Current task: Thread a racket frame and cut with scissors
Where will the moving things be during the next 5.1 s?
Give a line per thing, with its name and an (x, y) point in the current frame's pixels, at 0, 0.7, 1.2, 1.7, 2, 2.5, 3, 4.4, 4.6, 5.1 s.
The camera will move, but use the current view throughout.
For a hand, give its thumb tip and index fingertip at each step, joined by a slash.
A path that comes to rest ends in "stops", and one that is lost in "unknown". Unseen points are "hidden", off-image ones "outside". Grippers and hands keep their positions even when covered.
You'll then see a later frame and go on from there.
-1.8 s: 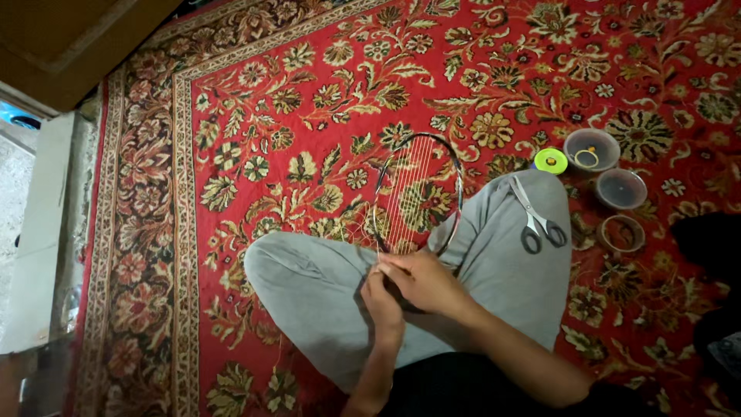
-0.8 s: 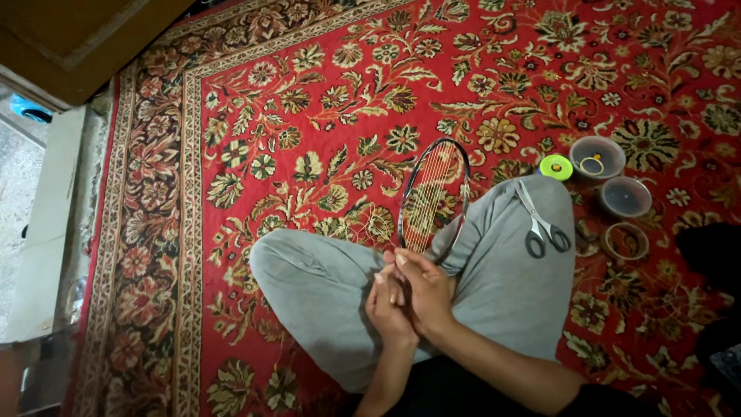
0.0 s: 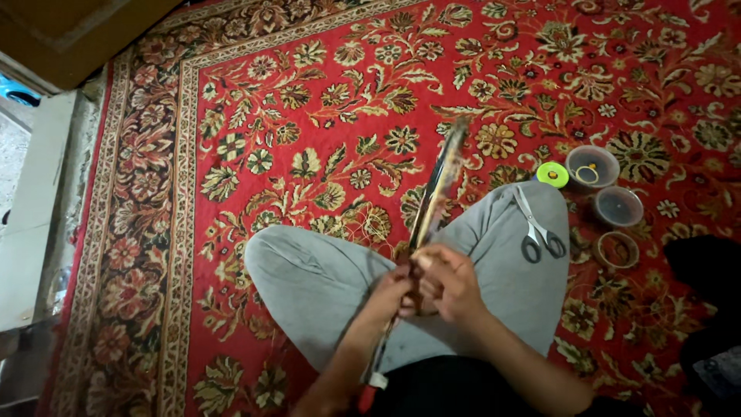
badminton racket: (431, 206) (386, 199) (391, 194) (396, 195) (399, 193) stops
thin racket string: (410, 262) (399, 292) (436, 275) (428, 275) (430, 274) (428, 273) (431, 254) (426, 271) stops
left hand: (420, 283)/(418, 283) (404, 252)/(393, 259) (417, 257)/(415, 267) (420, 259)/(416, 273) (422, 259)/(420, 269) (423, 259)/(418, 271) (430, 252)/(422, 268) (421, 268)/(428, 263) (422, 267)/(429, 263) (427, 265)/(425, 270)
right hand: (423, 259)/(413, 255) (405, 296)/(405, 301) (510, 231)/(500, 255) (434, 256)/(432, 249) (432, 250)/(429, 247) (434, 250)/(431, 251) (436, 250)/(432, 244) (440, 248)/(432, 240) (439, 253)/(441, 226) (436, 256)/(472, 212)

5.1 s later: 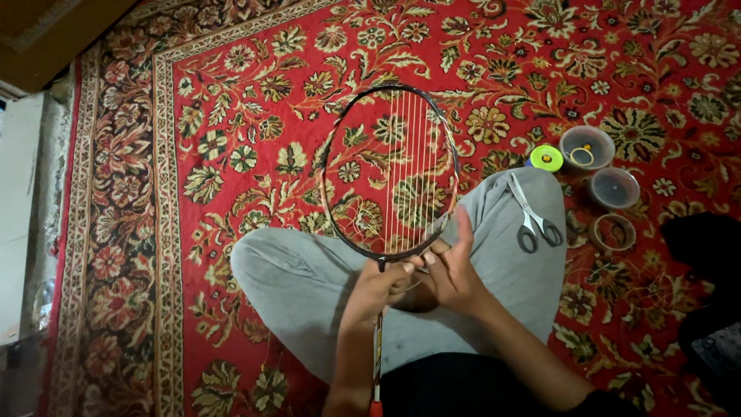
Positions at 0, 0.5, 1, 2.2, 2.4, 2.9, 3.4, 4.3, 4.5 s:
badminton racket: (388, 189) (368, 186) (370, 191) (358, 184) (362, 193) (372, 201) (372, 201) (382, 199) (334, 164)
thin racket string: (419, 271) (435, 257) (393, 306) (440, 202) (428, 220) (428, 215) (402, 234) (394, 232) (409, 231)
left hand: (417, 265)/(415, 270) (394, 258)/(396, 250) (394, 261)/(388, 267) (370, 228)/(370, 228) (362, 214)/(321, 209) (349, 258)/(350, 260) (399, 295)/(406, 292) (381, 245)/(370, 234) (340, 215)/(330, 199)
right hand: (427, 254)/(461, 207) (497, 237)/(491, 236) (402, 302)/(426, 324) (484, 183)/(473, 186) (445, 217)/(438, 219) (505, 176)/(503, 169) (417, 184)/(419, 181) (396, 210)/(392, 208) (418, 196)/(414, 186)

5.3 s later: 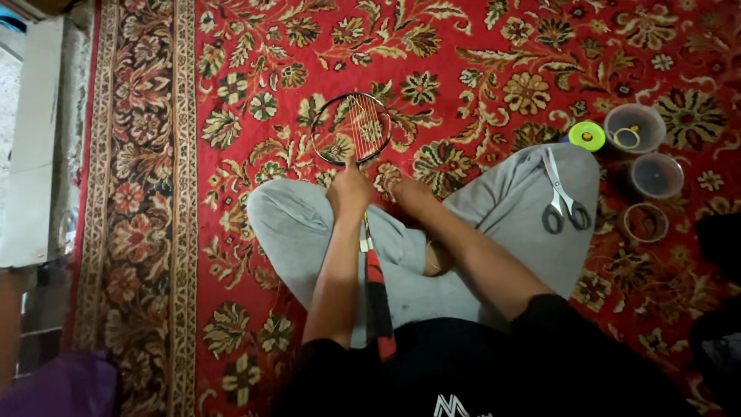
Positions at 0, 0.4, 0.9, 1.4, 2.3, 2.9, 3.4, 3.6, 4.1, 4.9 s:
badminton racket: (352, 137) (354, 138) (364, 138) (364, 138) (364, 138) (364, 138) (364, 138) (364, 138) (364, 138) (403, 97)
black-handled scissors: (559, 193) (559, 193) (559, 193) (559, 193) (559, 193) (548, 178) (439, 199) (440, 201) (437, 201) (563, 182)
thin racket string: (391, 191) (441, 188) (440, 178) (448, 175) (429, 178) (417, 181) (418, 182) (421, 188) (420, 187) (413, 181)
left hand: (365, 175)/(356, 162) (379, 169)/(381, 152) (414, 187)/(426, 172) (427, 189)/(438, 180) (421, 179)/(418, 178) (415, 180)/(416, 176) (416, 179)/(416, 180) (421, 184)/(421, 184) (420, 186)/(422, 184) (402, 159)/(402, 155)
right hand: (397, 196)/(399, 195) (457, 145)/(450, 142) (467, 144)/(459, 135) (470, 139)/(466, 129) (508, 186)/(517, 174) (544, 212)/(555, 200) (441, 225)/(458, 210) (443, 222)/(461, 211) (442, 229)/(462, 223) (535, 181)/(549, 172)

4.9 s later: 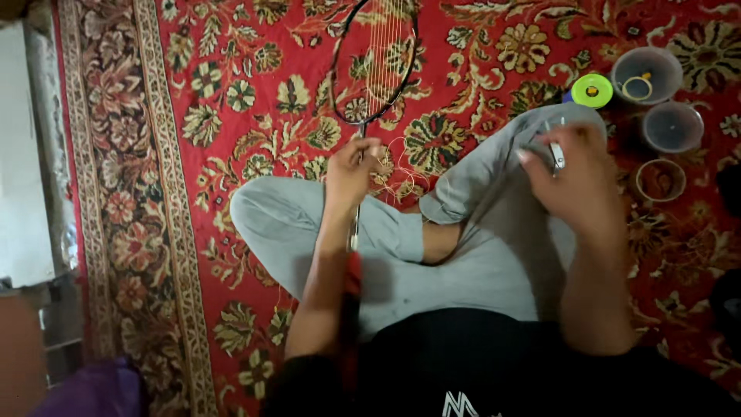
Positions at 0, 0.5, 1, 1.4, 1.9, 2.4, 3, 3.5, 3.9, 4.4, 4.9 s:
badminton racket: (373, 75) (418, 124) (428, 141) (430, 144) (431, 145) (429, 146) (411, 205) (415, 202) (417, 203) (424, 200) (429, 196)
black-handled scissors: (557, 154) (593, 166) stops
thin racket string: (394, 168) (408, 223) (399, 211) (401, 216) (402, 214) (407, 216) (408, 152) (420, 144) (423, 142) (454, 109) (447, 98)
left hand: (378, 147)/(379, 140) (412, 231)/(412, 232) (391, 227)/(400, 230) (400, 236)/(405, 230) (403, 234)/(409, 228) (411, 234)/(408, 219) (417, 133)/(406, 126) (440, 121)/(429, 112) (444, 117)/(432, 109) (464, 110)/(461, 92) (388, 112)/(362, 69)
right hand: (525, 157)/(540, 145) (460, 47)/(492, 0) (493, 62)/(490, 35) (497, 63)/(494, 39) (498, 64)/(495, 41) (497, 62)/(487, 44) (475, 140)/(462, 110) (483, 139)/(469, 108) (485, 138)/(472, 109) (464, 107)/(451, 93) (450, 111)/(439, 100)

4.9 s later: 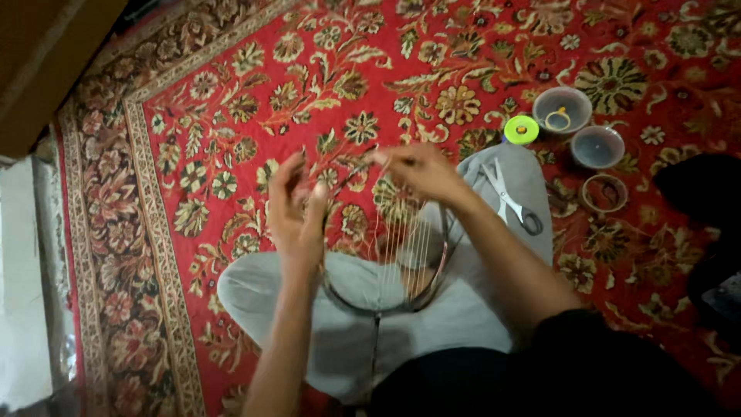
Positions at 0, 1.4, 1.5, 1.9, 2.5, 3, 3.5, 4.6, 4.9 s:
badminton racket: (383, 246) (361, 238) (362, 239) (410, 187) (364, 229) (410, 190) (368, 225) (407, 196) (403, 198)
thin racket string: (376, 164) (350, 147) (351, 148) (320, 151) (343, 144) (293, 147) (348, 148) (315, 213) (328, 221)
left hand: (324, 185)/(298, 157) (354, 136)/(354, 126) (359, 139)/(357, 127) (247, 187)/(253, 190) (341, 141)/(343, 132) (190, 188)/(197, 180) (346, 143)/(349, 136) (271, 207)/(278, 201) (314, 215)/(318, 222)
right hand: (380, 174)/(371, 167) (345, 166)/(336, 161) (342, 168)/(337, 157) (408, 113)/(409, 103) (345, 144)/(337, 139) (414, 112)/(408, 110) (352, 148)/(348, 142) (407, 112)/(437, 128) (405, 114)/(432, 130)

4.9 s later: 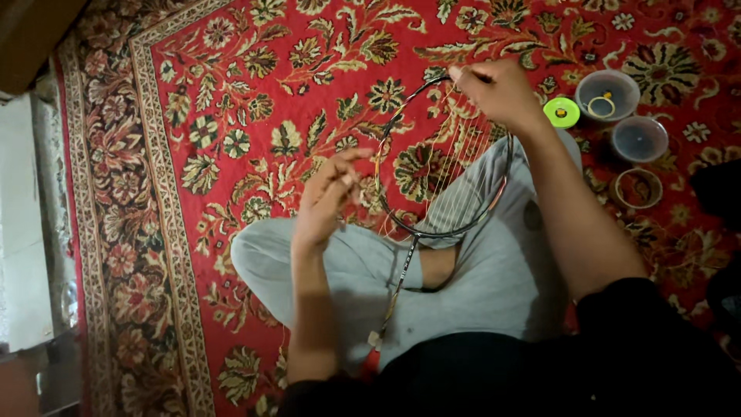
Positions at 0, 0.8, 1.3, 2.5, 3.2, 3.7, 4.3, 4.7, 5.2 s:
badminton racket: (441, 169) (474, 155) (460, 151) (464, 123) (488, 111) (463, 100) (476, 20) (375, 102) (427, 85)
thin racket string: (365, 185) (285, 218) (378, 195) (433, 244) (375, 201) (406, 200) (402, 138) (410, 216) (392, 207)
left hand: (349, 177)/(355, 186) (206, 214)/(215, 216) (360, 184)/(360, 184) (422, 230)/(427, 230) (358, 202)/(356, 194) (406, 203)/(404, 195) (352, 210)/(354, 199) (402, 213)/(402, 204) (347, 228)/(345, 224)
right hand: (456, 76)/(484, 97) (495, 68)/(501, 55) (479, 60)/(503, 81) (436, 190)/(436, 217) (438, 173)/(445, 190) (409, 195)/(407, 191) (458, 79)/(463, 93) (420, 204)/(419, 197) (447, 185)/(448, 173)

